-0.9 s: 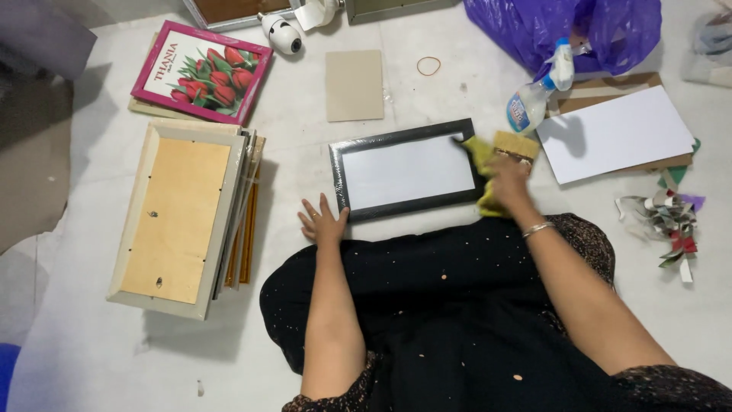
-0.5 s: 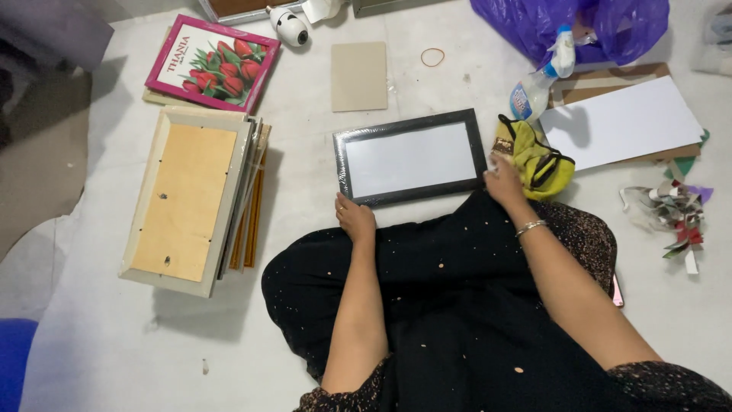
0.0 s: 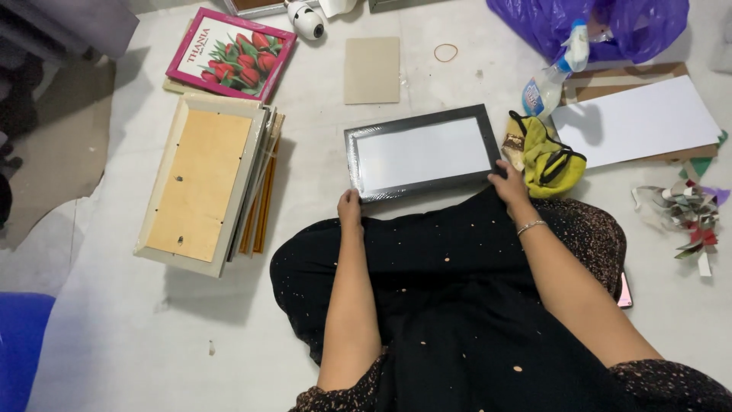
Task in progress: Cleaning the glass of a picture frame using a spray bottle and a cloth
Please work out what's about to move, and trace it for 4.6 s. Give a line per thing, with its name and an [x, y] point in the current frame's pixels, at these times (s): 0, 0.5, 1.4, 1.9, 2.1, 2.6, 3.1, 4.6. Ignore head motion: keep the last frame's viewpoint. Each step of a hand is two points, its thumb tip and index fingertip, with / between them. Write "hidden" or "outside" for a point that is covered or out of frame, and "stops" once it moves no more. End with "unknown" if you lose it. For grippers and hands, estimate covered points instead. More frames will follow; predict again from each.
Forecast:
black picture frame: [423, 153] [426, 163] [430, 171] [413, 164] [415, 170] [409, 161] [420, 163] [429, 8]
left hand: [357, 189]/[349, 189] [355, 194]/[344, 190] [341, 192]/[345, 194] [398, 203]/[384, 186] [395, 207]/[388, 189] [383, 200]/[382, 185] [387, 203]/[388, 185] [366, 169]/[347, 160]
right hand: [486, 177]/[497, 162] [507, 177]/[510, 171] [516, 172]/[499, 175] [461, 204]/[452, 202] [442, 219]/[459, 246] [499, 175]/[477, 186] [484, 181]/[474, 186] [444, 37]/[442, 42]

